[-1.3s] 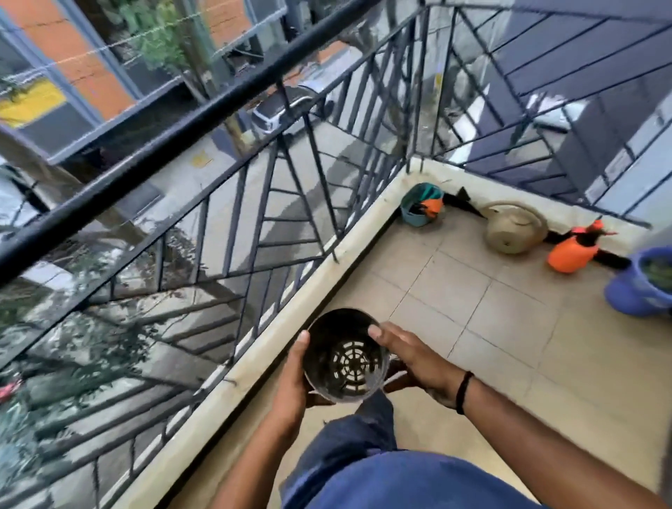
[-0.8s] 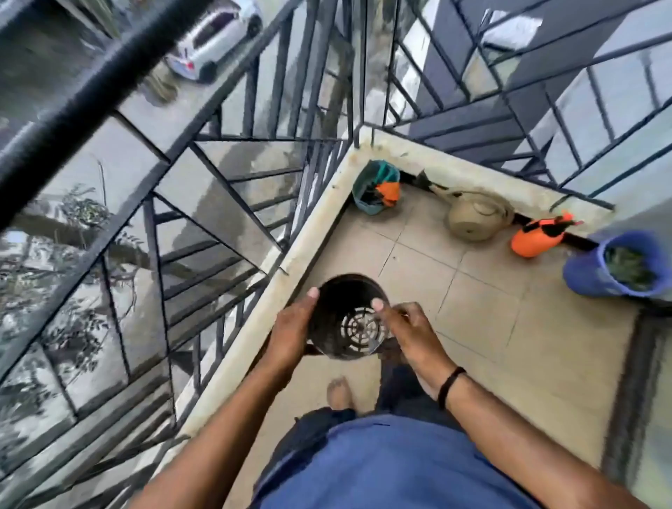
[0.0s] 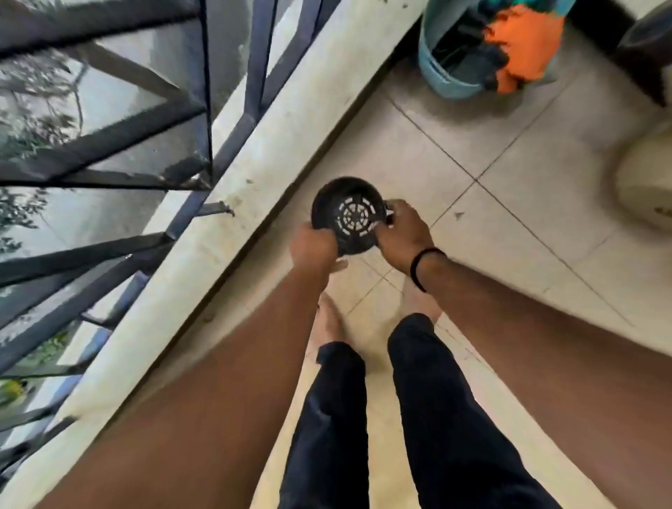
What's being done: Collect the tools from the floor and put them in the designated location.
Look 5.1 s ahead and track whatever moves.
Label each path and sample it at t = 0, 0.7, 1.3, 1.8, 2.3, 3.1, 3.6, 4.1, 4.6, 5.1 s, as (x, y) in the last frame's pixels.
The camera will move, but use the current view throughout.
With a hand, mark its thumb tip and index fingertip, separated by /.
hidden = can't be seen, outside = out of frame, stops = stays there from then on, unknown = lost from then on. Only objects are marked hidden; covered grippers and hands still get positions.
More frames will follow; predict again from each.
small black plastic pot: (350, 215) (329, 198) stops
small black plastic pot: hidden hidden hidden outside outside outside outside (73, 498) outside outside
left hand: (331, 244)/(333, 234) (320, 216)/(303, 215) unknown
right hand: (376, 225)/(377, 213) (346, 205)/(374, 173) unknown

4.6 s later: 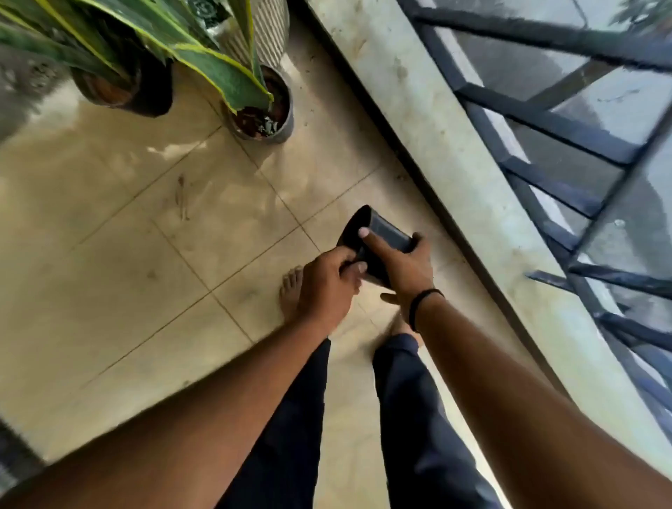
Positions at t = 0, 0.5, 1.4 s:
small black plastic pot: (376, 247) (373, 406) outside
left hand: (360, 258)/(360, 264) outside outside
right hand: (364, 227)/(406, 229) outside outside

